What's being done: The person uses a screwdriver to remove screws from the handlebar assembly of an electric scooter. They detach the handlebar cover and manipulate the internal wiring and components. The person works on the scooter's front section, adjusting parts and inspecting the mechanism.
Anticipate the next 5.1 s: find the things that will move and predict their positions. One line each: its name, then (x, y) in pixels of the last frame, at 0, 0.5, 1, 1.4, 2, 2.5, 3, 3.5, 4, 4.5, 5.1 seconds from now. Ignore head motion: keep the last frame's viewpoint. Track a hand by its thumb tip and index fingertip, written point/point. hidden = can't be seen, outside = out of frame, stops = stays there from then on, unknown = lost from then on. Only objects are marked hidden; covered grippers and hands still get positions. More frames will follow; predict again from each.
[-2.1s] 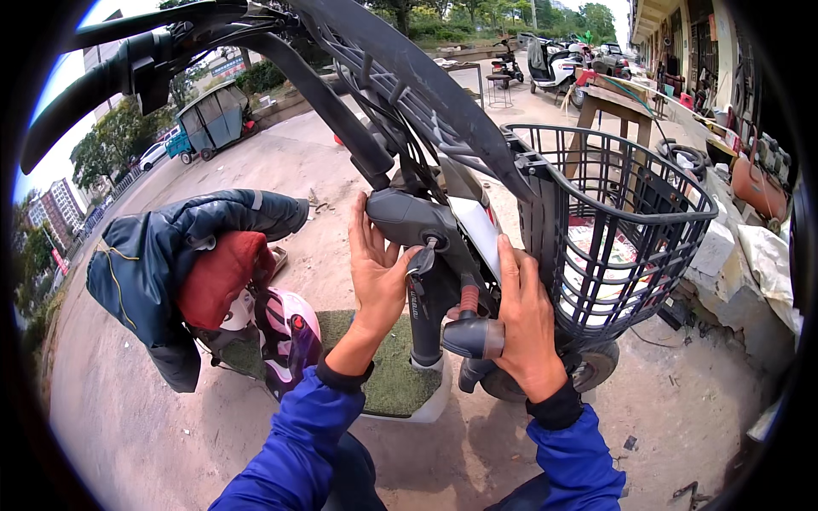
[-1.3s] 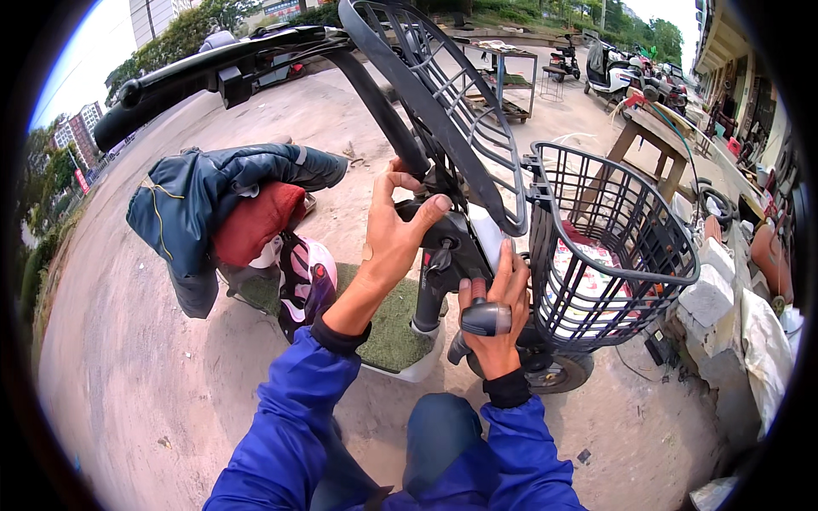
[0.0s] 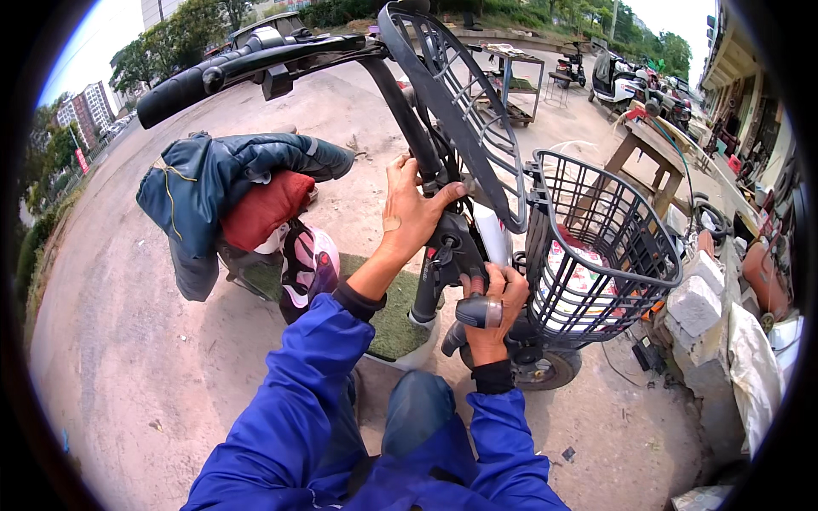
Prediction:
white and black scooter front cover: (492, 236) (492, 234) (497, 234) (483, 237) (482, 232) (490, 249) (473, 198) (480, 212) (486, 237) (480, 246) (487, 247)
left hand: (462, 188)/(433, 166) (459, 208)/(426, 173) (446, 225)/(411, 183) (439, 229)/(406, 198) (476, 256)/(417, 182) (474, 251)/(418, 182) (453, 228)/(422, 184) (471, 242)/(416, 185) (475, 248)/(411, 184) (470, 246)/(404, 182) (471, 240)/(410, 182)
right hand: (470, 279)/(490, 263) (471, 274)/(495, 263) (466, 272)/(498, 251) (461, 268)/(505, 228) (470, 277)/(498, 226) (493, 296)/(511, 243) (452, 232)/(464, 195) (483, 231)/(492, 193) (504, 259)/(502, 238) (478, 294)/(506, 266) (481, 282)/(511, 258)

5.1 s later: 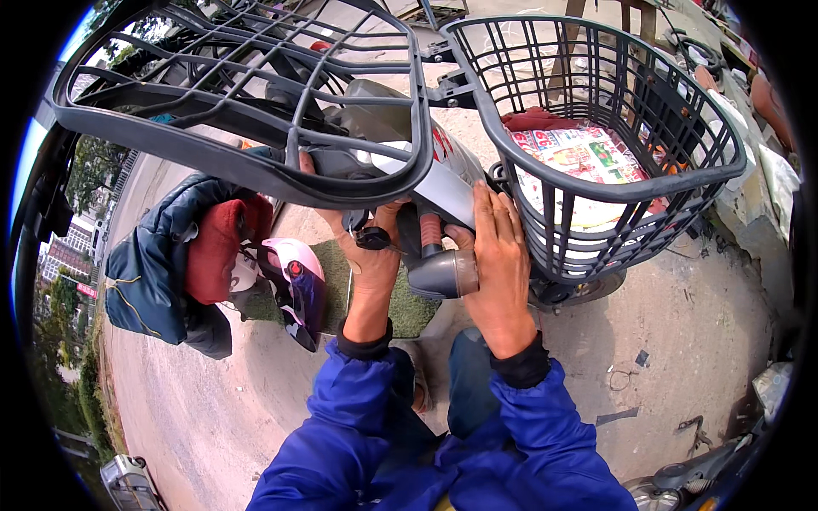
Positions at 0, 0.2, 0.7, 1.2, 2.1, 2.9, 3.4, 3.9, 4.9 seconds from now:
white and black scooter front cover: (441, 185) (446, 182) (439, 159) (492, 134) (447, 134) (442, 129) (445, 126) (462, 135) (468, 139)
left hand: (411, 188)/(301, 158) (405, 187)/(306, 162) (401, 173)/(373, 152) (429, 163)/(406, 140) (400, 152)/(386, 139) (405, 158)/(388, 135) (411, 159)/(387, 133) (419, 162)/(395, 137) (381, 200)/(388, 163)
right hand: (456, 231)/(483, 183) (461, 228)/(486, 183) (461, 221)/(482, 180) (494, 222)/(487, 192) (475, 212)/(470, 177) (480, 204)/(482, 170) (487, 202)/(484, 168) (495, 201)/(477, 168) (482, 204)/(488, 166)

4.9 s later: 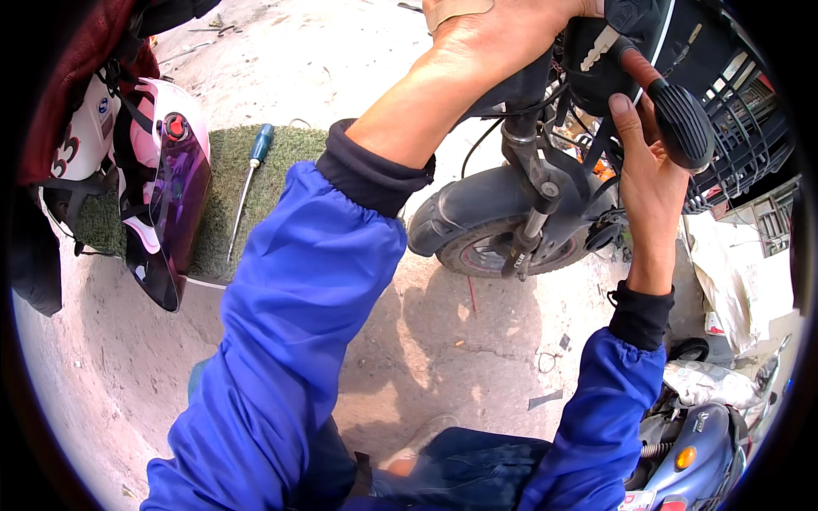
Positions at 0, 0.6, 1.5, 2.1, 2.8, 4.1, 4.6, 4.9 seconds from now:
blue-handled screwdriver: (249, 179) (249, 179) (249, 179) (249, 179) (249, 179) (235, 164) (261, 175) (287, 186)
white and black scooter front cover: (660, 38) (639, 28) (628, 41) hidden hidden hidden hidden hidden
left hand: (621, 4)/outside (586, 15)/outside (542, 5)/outside (335, 127)/(331, 133) (248, 201)/(245, 200) (230, 202)/(230, 190) (254, 189)/(250, 170) (288, 202)/(286, 174)
right hand: (617, 99)/(633, 70) (605, 98)/(620, 96) (599, 88)/(610, 73) (608, 85)/(616, 78) (614, 92)/(617, 63) (557, 76)/(561, 79) unknown

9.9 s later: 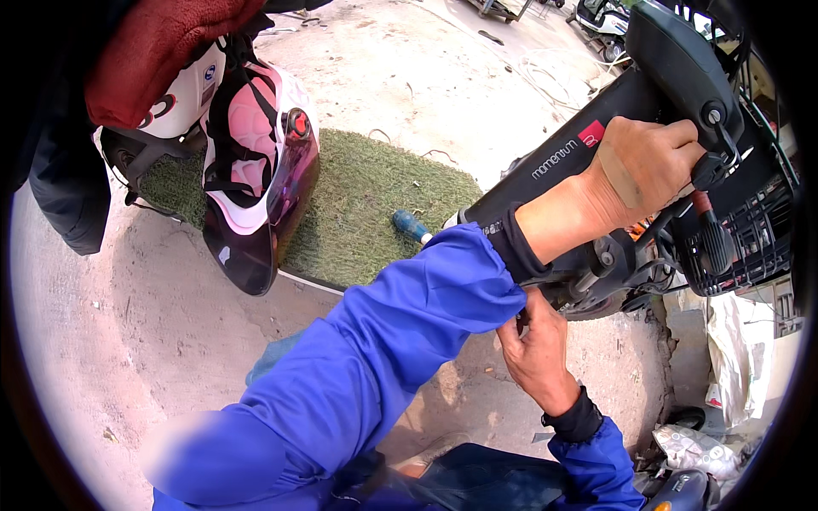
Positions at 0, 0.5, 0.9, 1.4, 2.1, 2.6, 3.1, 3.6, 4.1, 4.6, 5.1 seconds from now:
blue-handled screwdriver: (428, 239) (572, 359) (677, 456) (726, 399) (773, 345) (776, 344) (777, 347) hidden hidden hidden hidden
small metal screw: hidden hidden hidden hidden (690, 169) (690, 167) (691, 170) (690, 168) (744, 198) (738, 195) (745, 202)
left hand: (691, 189)/(682, 168) (683, 166)/(693, 163) (678, 170)/(692, 163) (679, 162)/(690, 158) (676, 157)/(686, 155) (676, 158)/(686, 156) (679, 157)/(691, 155) (677, 159)/(687, 154) (670, 157)/(684, 142) (654, 143)/(664, 125) (638, 124)/(597, 69)
right hand: (498, 315)/(506, 303) (488, 281)/(487, 270) (673, 445)/(661, 414) (679, 465)/(705, 424) (705, 413)/(745, 389) (710, 405)/(749, 385) (708, 409)/(749, 388) (707, 421)/(752, 401) (717, 415)/(760, 394) (716, 415)/(753, 393) (721, 416)/(759, 397)

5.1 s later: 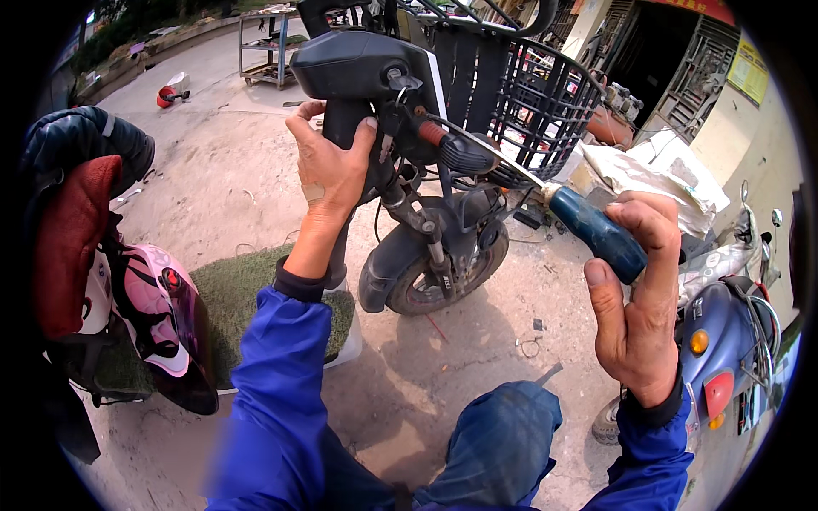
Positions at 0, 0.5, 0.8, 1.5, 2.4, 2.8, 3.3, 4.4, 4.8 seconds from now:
blue-handled screwdriver: (534, 180) (528, 182) (517, 179) (517, 179) (526, 185) (550, 194) (548, 190) (496, 199) (506, 199)
left hand: (369, 120)/(320, 107) (370, 120)/(327, 100) (370, 123)/(325, 99) (370, 126)/(329, 101) (371, 128)/(333, 102) (378, 127)/(342, 100) (377, 129)/(342, 101) (370, 127)/(335, 102) (367, 126)/(332, 101)
right hand: (585, 254)/(604, 207) (587, 252)/(596, 215) (581, 253)/(598, 211) (573, 254)/(588, 210) (582, 249)/(595, 204) (603, 258)/(603, 233) (603, 251)/(607, 221) (545, 285)/(556, 233) (549, 275)/(572, 233)

